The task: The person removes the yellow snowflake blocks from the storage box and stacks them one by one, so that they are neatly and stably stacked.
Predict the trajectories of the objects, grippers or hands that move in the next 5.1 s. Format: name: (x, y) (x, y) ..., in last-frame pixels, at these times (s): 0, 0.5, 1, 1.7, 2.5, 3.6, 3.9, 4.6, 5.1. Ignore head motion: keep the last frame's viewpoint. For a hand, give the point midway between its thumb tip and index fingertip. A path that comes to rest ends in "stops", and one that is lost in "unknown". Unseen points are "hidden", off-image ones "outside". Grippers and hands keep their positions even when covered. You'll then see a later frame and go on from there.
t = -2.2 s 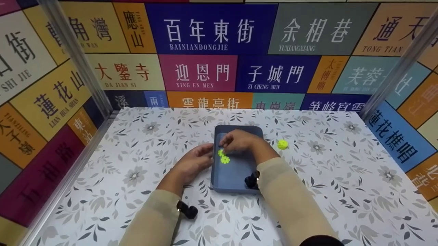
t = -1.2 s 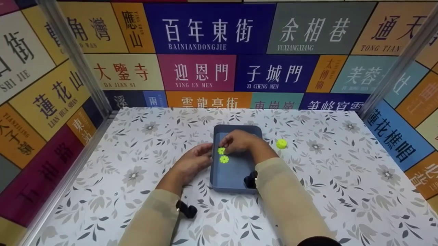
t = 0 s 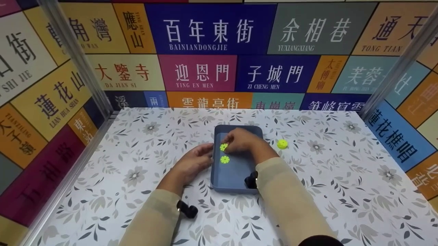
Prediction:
yellow snowflake block: (224, 147) (223, 146) (224, 143) (267, 129) (284, 135) (282, 143) stops
right hand: (229, 146) (229, 145) (230, 142) (269, 127) (286, 133) (287, 136) (287, 128) (246, 136) (231, 144)

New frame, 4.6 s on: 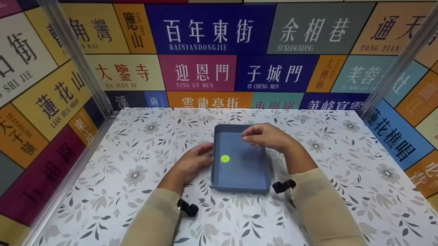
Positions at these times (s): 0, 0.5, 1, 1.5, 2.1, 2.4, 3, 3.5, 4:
yellow snowflake block: (225, 159) (225, 159) (225, 159) (224, 159) (225, 151) (225, 151) (225, 150) (231, 143) (250, 135)
right hand: (246, 135) (231, 144) (231, 153) (230, 156) (231, 150) (230, 149) (230, 148) (235, 142) (254, 133)

